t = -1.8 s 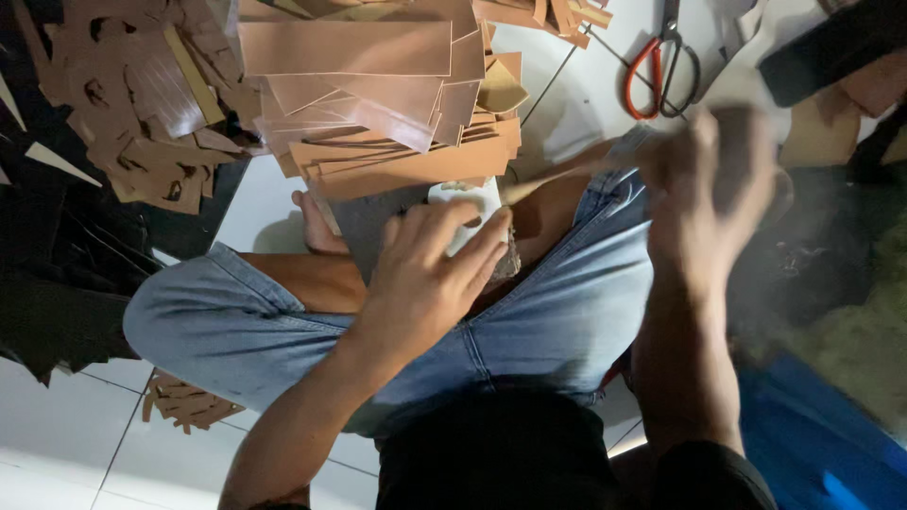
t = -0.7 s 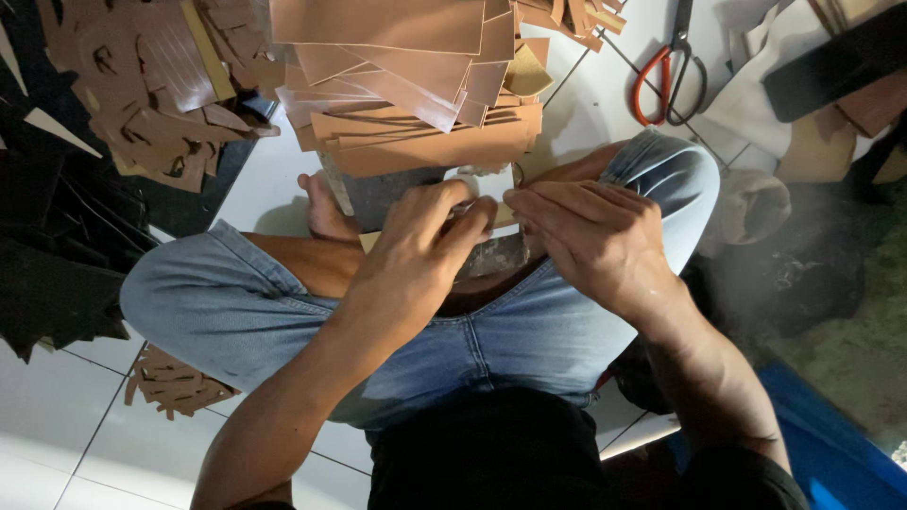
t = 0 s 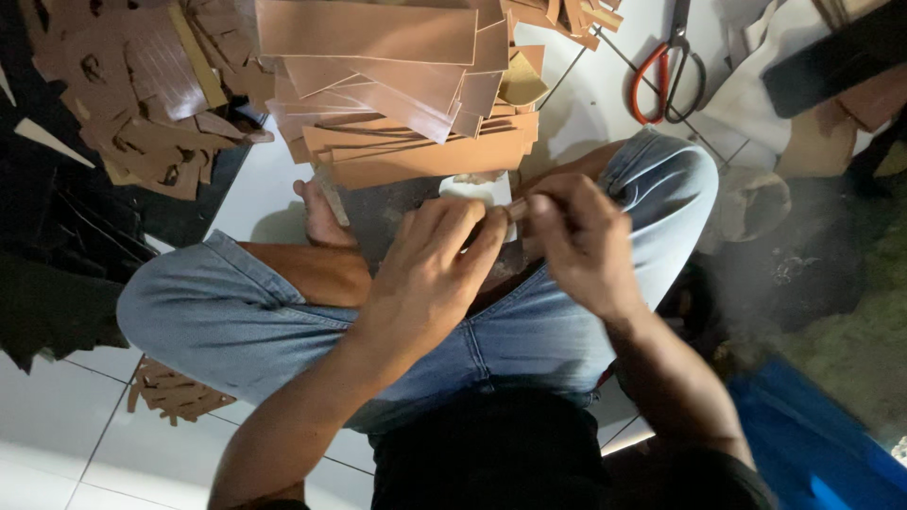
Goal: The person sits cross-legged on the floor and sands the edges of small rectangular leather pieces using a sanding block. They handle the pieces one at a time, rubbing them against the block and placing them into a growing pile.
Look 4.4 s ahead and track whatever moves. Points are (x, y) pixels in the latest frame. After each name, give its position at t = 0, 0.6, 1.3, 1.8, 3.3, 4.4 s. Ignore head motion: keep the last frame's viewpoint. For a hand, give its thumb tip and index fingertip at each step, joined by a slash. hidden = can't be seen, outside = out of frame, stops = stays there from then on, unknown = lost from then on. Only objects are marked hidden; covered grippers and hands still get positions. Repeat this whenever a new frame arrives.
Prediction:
tan leather strip: (513, 211) (501, 228) (520, 210) (532, 188) hidden hidden
tan leather strip: (366, 33) (366, 33) (366, 33) (366, 33) (494, 227) (510, 216)
right hand: (536, 201)/(536, 190) (524, 186)/(523, 192) (536, 145)/(538, 154) (563, 111)/(558, 121) (531, 225)/(518, 202) (527, 170)/(529, 184)

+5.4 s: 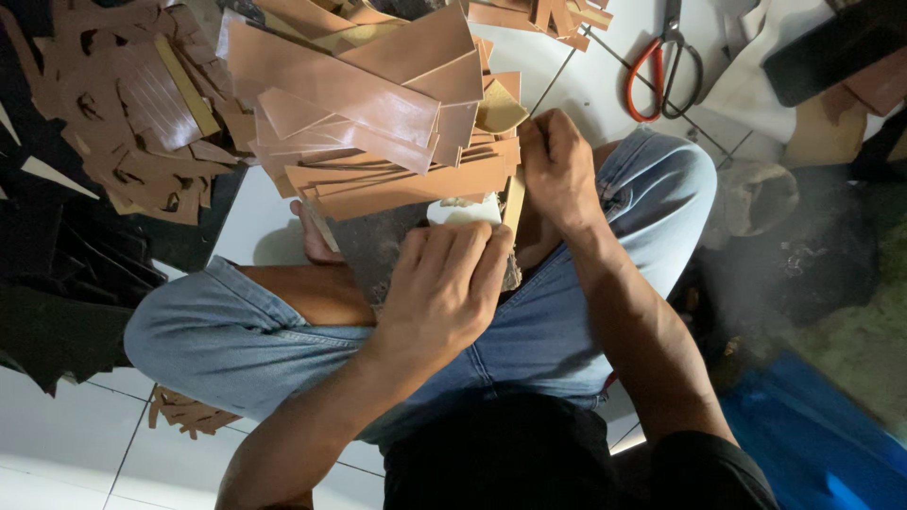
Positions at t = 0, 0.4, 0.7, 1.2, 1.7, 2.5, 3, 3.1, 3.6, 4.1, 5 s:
tan leather strip: (513, 205) (617, 139) (512, 251) (484, 232) (485, 241) (507, 231) (505, 242) (505, 245) (520, 220) (530, 192) hidden
left hand: (492, 260)/(499, 225) (507, 264)/(513, 227) (504, 261)/(516, 234) (456, 276)/(475, 236) (464, 273)/(484, 240) (487, 284)/(502, 245) (475, 286)/(490, 256) (474, 288)/(492, 258) (475, 280)/(507, 236) (517, 266)/(518, 222) (456, 290)/(485, 247)
right hand: (521, 112)/(530, 126) (665, 102)/(661, 111) (469, 363)/(493, 358) (522, 241)/(511, 216) (523, 253)/(513, 228) (521, 207)/(519, 207) (527, 199)/(525, 204) (530, 195)/(527, 199) (537, 163)/(539, 165) (548, 119)/(549, 128) (607, 138)/(608, 131)

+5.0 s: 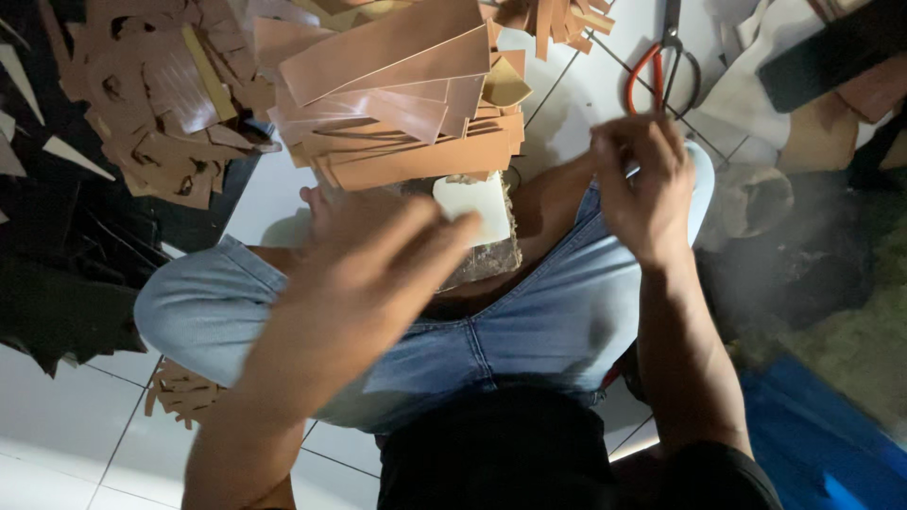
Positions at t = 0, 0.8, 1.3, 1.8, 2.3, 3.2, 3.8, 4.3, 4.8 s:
tan leather strip: hidden (480, 235) (504, 222) (506, 219) (520, 196) (517, 222) (485, 220) (489, 225) (499, 218)
left hand: (452, 258)/(480, 217) (472, 256)/(480, 229) (484, 255)/(500, 219) (474, 260)/(493, 226) (484, 255)/(504, 217) (494, 249)/(502, 207) (470, 245)/(484, 207) (464, 258)/(483, 220) (473, 253)/(491, 222)
right hand: (597, 135)/(598, 128) (533, 242)/(511, 216) (518, 195)/(522, 199) (532, 173)/(534, 183) (539, 138)/(550, 149) (470, 351)/(494, 320) (523, 224)/(512, 196) (534, 228)/(519, 216) (521, 189)/(525, 199)

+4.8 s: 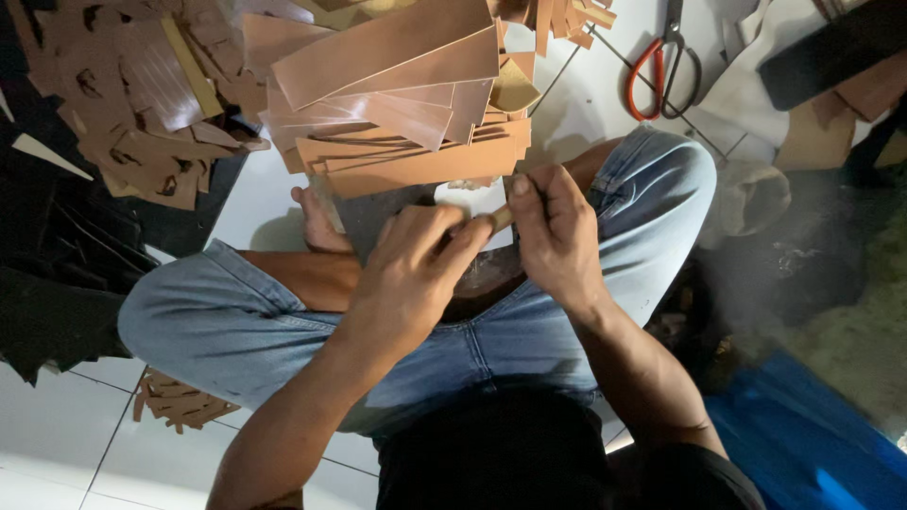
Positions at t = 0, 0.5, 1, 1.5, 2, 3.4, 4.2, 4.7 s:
tan leather strip: (499, 218) (499, 225) (512, 207) (513, 200) (529, 166) hidden hidden hidden
tan leather strip: (383, 48) (383, 48) (383, 48) (383, 48) (383, 48) (487, 224) (509, 218) (501, 221)
left hand: (470, 252)/(489, 220) (472, 256)/(501, 218) (475, 252)/(507, 210) (486, 246)/(503, 213) (489, 235)/(508, 204) (464, 238)/(474, 200) (479, 251)/(493, 212) (470, 258)/(485, 225)
right hand: (519, 183)/(523, 192) (525, 171)/(526, 181) (531, 151)/(530, 150) (524, 120)/(528, 123) (562, 75)/(557, 92) (517, 216)/(508, 191) (531, 193)/(528, 180) (524, 175)/(528, 184)

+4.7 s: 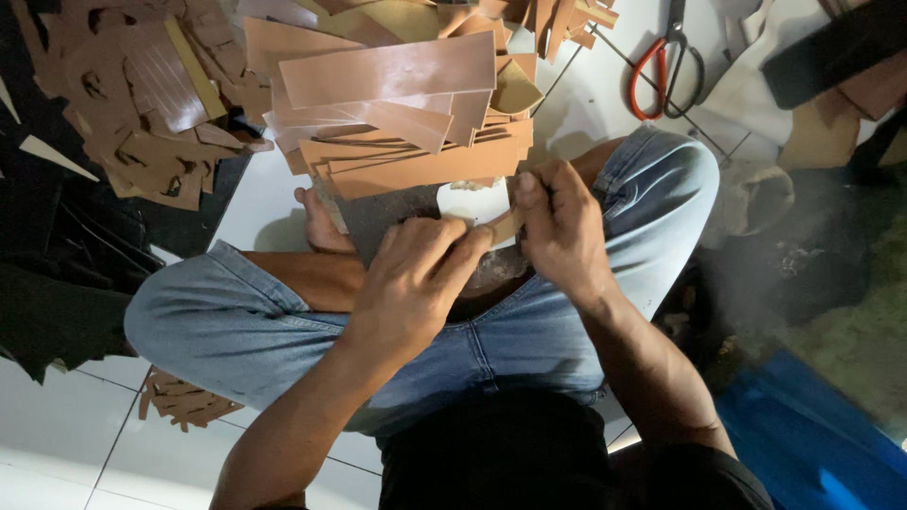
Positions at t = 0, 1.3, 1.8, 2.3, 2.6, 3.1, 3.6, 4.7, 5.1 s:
tan leather strip: (500, 227) (549, 209) (482, 239) (485, 234) (489, 237) (507, 226) (503, 231) (524, 202) (576, 145)
left hand: (470, 263)/(485, 230) (519, 264)/(515, 224) (471, 269)/(474, 208) (472, 254)/(480, 219) (463, 261)/(476, 228) (482, 263)/(502, 224) (468, 266)/(491, 234) (491, 255)/(510, 222) (476, 237)/(492, 200)
right hand: (524, 180)/(528, 188) (683, 185)/(682, 192) (521, 239)/(522, 216) (518, 232)/(510, 213) (548, 246)/(507, 226) (524, 196)/(522, 203) (528, 188)/(525, 198) (543, 128)/(547, 143) (659, 62)/(658, 62)

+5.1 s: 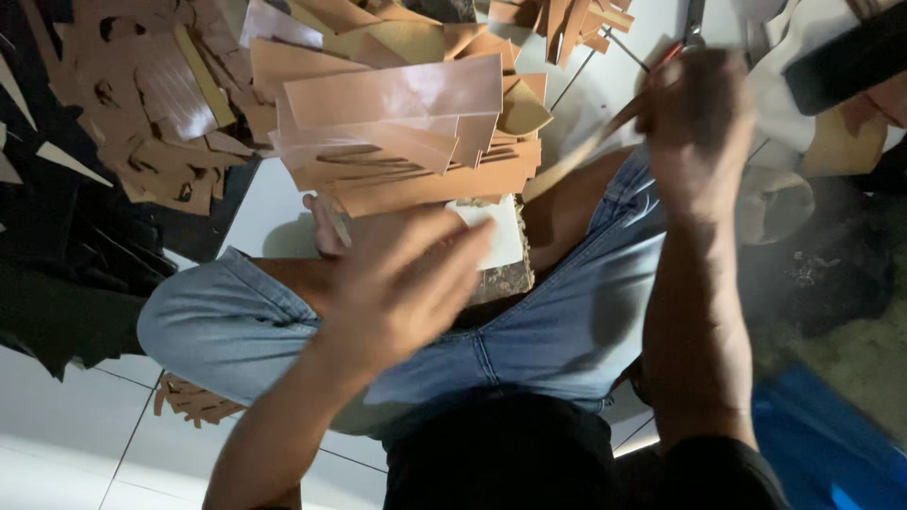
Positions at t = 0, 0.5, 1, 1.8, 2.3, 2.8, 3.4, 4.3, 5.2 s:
tan leather strip: (394, 92) (402, 33) (481, 240) (492, 248) (511, 237) (509, 237) (532, 215) (517, 220) (487, 239)
left hand: (478, 249)/(494, 214) (417, 81)/(417, 63) (454, 256)/(463, 225) (467, 280)/(485, 245) (490, 262)/(504, 227) (474, 270)/(499, 240) (483, 267)/(511, 231) (521, 260)/(539, 225) (485, 267)/(487, 230)
right hand: (668, 68)/(666, 67) (599, 107)/(609, 85) (518, 238)/(512, 217) (547, 253)/(511, 235) (524, 198)/(529, 206) (540, 191)/(537, 200) (556, 150)/(559, 159) (490, 357)/(513, 350) (521, 239)/(515, 218)

